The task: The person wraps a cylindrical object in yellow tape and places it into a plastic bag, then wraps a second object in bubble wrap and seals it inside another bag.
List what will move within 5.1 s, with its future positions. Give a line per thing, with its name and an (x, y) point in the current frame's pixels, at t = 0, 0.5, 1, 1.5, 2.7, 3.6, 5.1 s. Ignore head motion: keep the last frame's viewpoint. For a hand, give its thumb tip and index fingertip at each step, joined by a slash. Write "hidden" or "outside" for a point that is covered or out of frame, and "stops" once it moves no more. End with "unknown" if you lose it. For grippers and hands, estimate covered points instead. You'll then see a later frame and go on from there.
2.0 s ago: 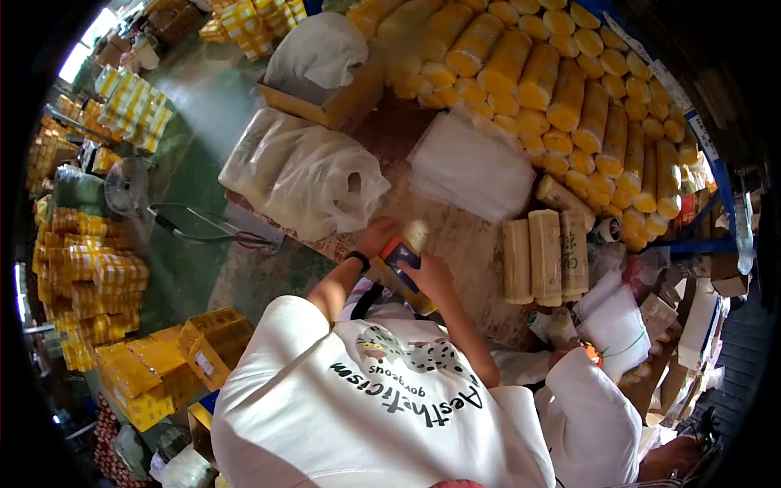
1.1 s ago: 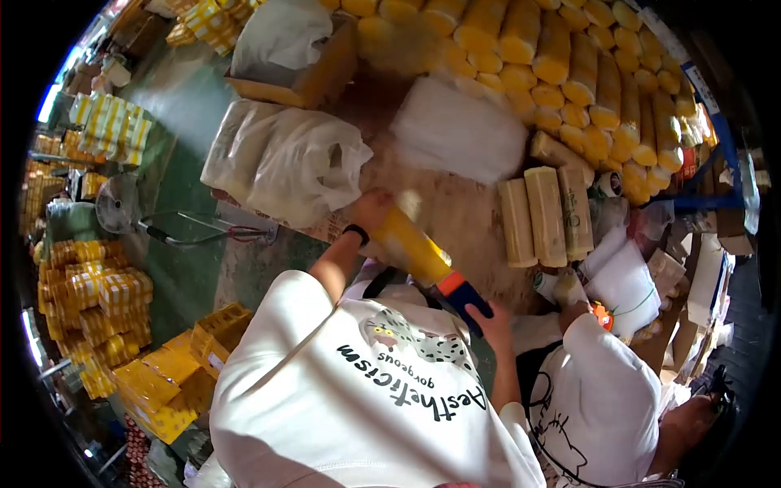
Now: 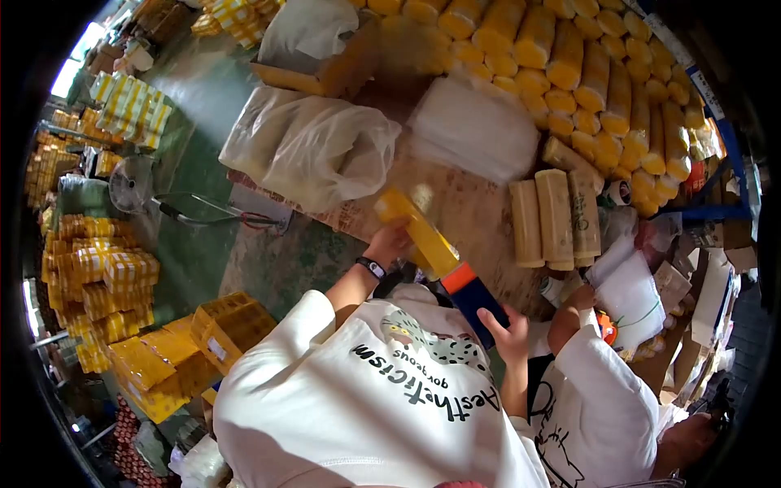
blue and orange tape dispenser: (473, 300) (479, 304) (470, 305) (474, 303) (467, 294) (449, 229) (475, 265)
cylindrical roll wrapped in yellow tape: (417, 232) (418, 230) (420, 231) (421, 228) (424, 235) (420, 208) (447, 213)
left hand: (402, 217)/(409, 219) (402, 224)/(406, 219) (403, 229)/(406, 227) (405, 225)/(406, 227) (405, 213)/(415, 198) (416, 239)/(425, 178) (451, 237)/(460, 190)
right hand: (482, 310)/(488, 315) (486, 314)/(492, 315) (474, 315)/(483, 319) (479, 311)/(487, 309) (471, 304)/(478, 303) (455, 243)/(466, 246) (479, 278)/(491, 274)

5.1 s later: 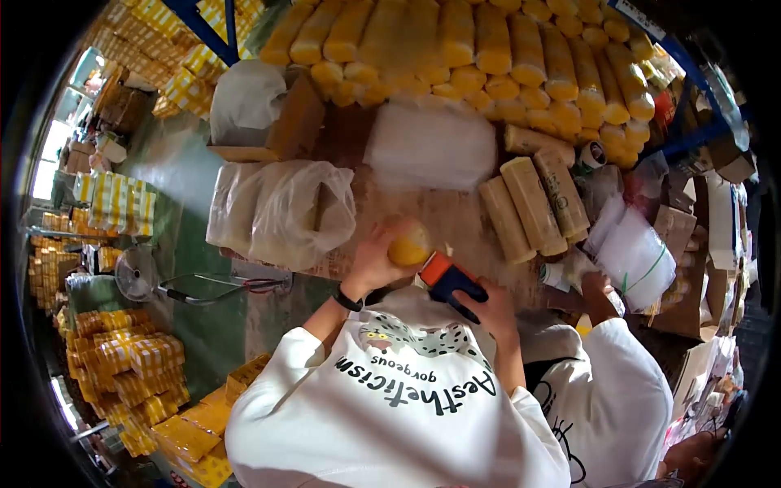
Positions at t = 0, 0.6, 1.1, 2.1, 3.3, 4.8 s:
blue and orange tape dispenser: (451, 283) (401, 266) (483, 272) (486, 277) (352, 265) (389, 262)
cylindrical roll wrapped in yellow tape: (406, 244) (385, 263) (419, 262) (412, 263) (343, 279) (334, 257)
left hand: (418, 265)/(412, 219) (371, 244)/(371, 238) (380, 240)/(378, 238) (462, 281)/(463, 249) (343, 283)/(324, 236) (330, 260)/(304, 230)
right hand: (456, 295)/(471, 287) (400, 269)/(417, 259) (482, 277)/(496, 266) (483, 281)/(502, 275) (353, 272)/(373, 259) (385, 264)/(406, 256)

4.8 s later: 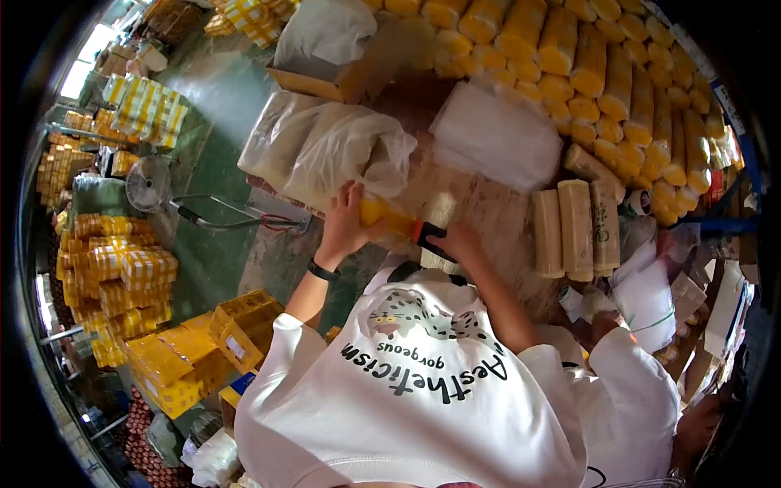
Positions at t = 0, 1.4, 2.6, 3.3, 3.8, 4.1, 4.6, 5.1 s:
blue and orange tape dispenser: (432, 239) (468, 262) (475, 261) (486, 260) (487, 262) (500, 246) (517, 253) (514, 245)
cylindrical roll wrapped in yellow tape: (386, 220) (409, 238) (408, 235) (413, 235) (414, 235) (412, 234) (415, 235) (424, 239)
left hand: (380, 222)/(361, 183) (450, 259)/(457, 230) (447, 261)/(446, 225) (445, 264)/(445, 225) (447, 261)/(447, 226) (451, 257)/(458, 235) (458, 259)/(474, 234) (435, 245)/(453, 225)
right hand: (428, 241)/(450, 239) (465, 265)/(486, 264) (467, 259)/(486, 268) (468, 252)/(496, 256) (476, 265)/(497, 265) (491, 245)/(510, 241) (513, 261)/(521, 265) (501, 268)/(513, 263)

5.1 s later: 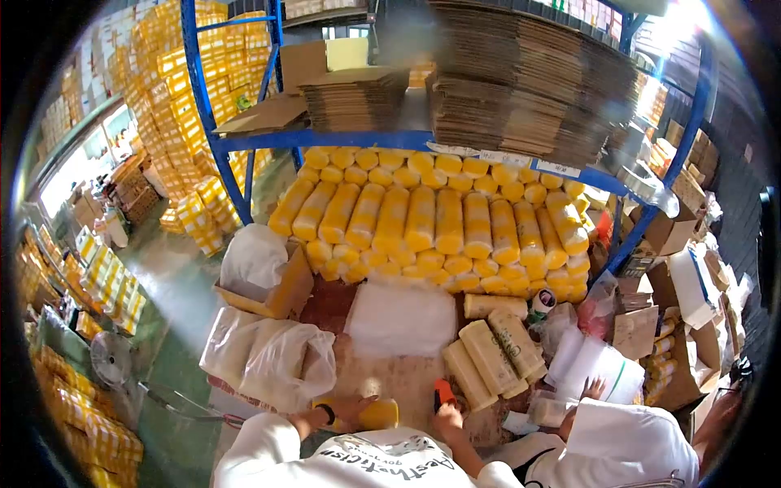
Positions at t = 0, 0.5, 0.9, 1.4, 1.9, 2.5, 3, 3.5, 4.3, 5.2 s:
cylindrical roll wrapped in yellow tape: (359, 414) (371, 409) (364, 376) (352, 399) (328, 392) (278, 397) (390, 361) (537, 200) hidden hidden
large translucent plastic bag of rolls: (269, 357) (269, 357) (269, 357) (269, 357) (269, 357) (269, 357) (269, 357) (269, 357) (269, 357) (253, 354)
left hand: (368, 416)/(379, 397) (380, 419)/(385, 385) (324, 354)/(363, 347) (325, 373)/(360, 370) (314, 374)/(344, 361) (268, 373)/(298, 350) (323, 380)/(336, 357) (276, 419)/(283, 413) (308, 415)/(314, 413) (293, 406)/(298, 403)
right hand: (437, 417)/(446, 410) (420, 411)/(429, 397) (384, 415)/(387, 380) (371, 437)/(369, 392) (393, 400)/(387, 385) outside/(358, 478) (409, 380)/(390, 377) (533, 217)/(547, 195) (405, 381)/(399, 373) (304, 367)/(304, 353)

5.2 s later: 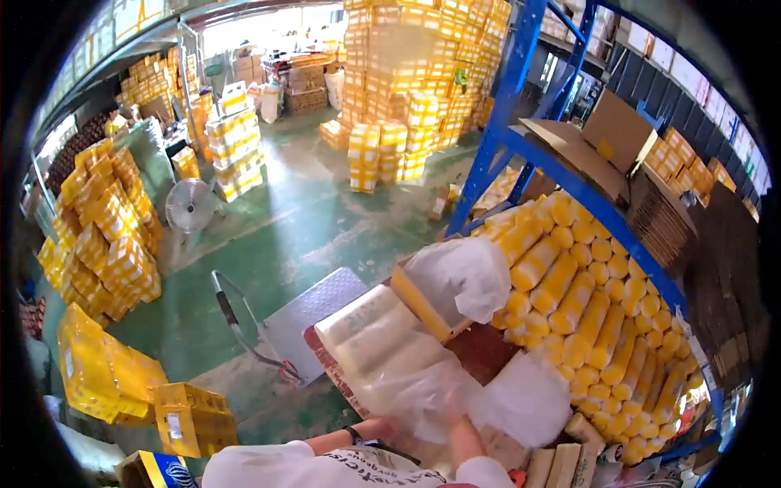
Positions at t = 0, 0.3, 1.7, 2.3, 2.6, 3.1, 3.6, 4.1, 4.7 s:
beige paper-wrapped noodle roll: hidden hidden (455, 456) (478, 463) (478, 463) (478, 463) (478, 463) (478, 463) (458, 461)
bubble wrap pouch: (522, 398) (522, 398) (522, 398) (522, 398) (522, 398) (525, 398) (499, 461) (364, 448) (329, 435)
left hand: (394, 429)/(400, 428) (386, 426)/(394, 429) (385, 418)/(390, 420) (393, 447)/(397, 449) (414, 448)/(417, 448) (434, 470)/(436, 470) outside/(468, 475) (290, 444)/(290, 444) (292, 449)/(290, 440)
right hand: (435, 403)/(442, 390) (435, 424)/(445, 410) (473, 487)/(488, 460) (518, 417)/(524, 411) (523, 416)/(528, 412) (553, 425)/(566, 423) (485, 467)/(483, 467) (464, 469)/(468, 446) (454, 479)/(470, 453)

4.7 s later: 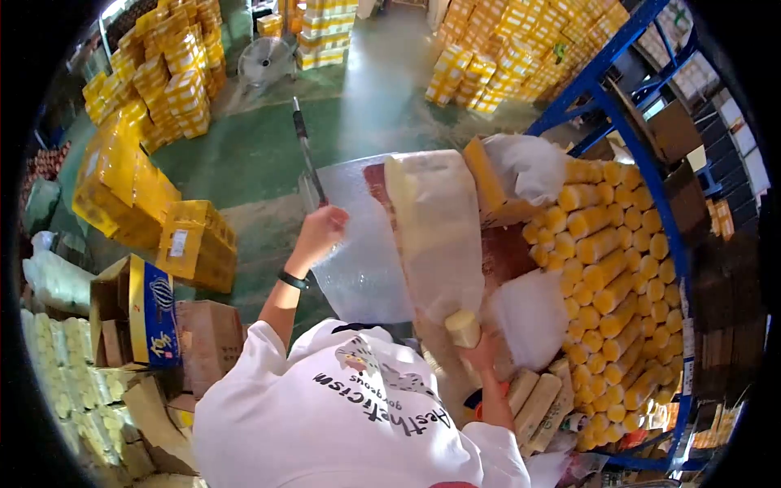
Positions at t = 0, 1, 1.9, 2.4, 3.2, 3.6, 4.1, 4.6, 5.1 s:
beige paper-wrapped noodle roll: (465, 334) (457, 350) (411, 335) (411, 333) (427, 354) (455, 343) (448, 312) (457, 332) (461, 330)
bubble wrap pouch: (372, 242) (472, 307) (463, 281) (494, 276) (444, 321) (439, 333) (439, 329) (449, 327) (473, 320)
left hand: (342, 229)/(345, 218) (441, 279)/(439, 277) (425, 265)/(435, 270) (411, 267)/(415, 271) (416, 321)/(409, 320) (447, 310)/(435, 313) (427, 321)/(430, 302) (433, 317)/(429, 317) (459, 301)/(465, 301)
right hand: (458, 348)/(481, 327) (483, 326)/(442, 320) (452, 283)/(457, 277) (478, 294)/(479, 285) (434, 346)/(424, 341) (448, 349)/(448, 340) (452, 334)/(451, 331) (454, 336)/(469, 328) (490, 335)/(485, 333)

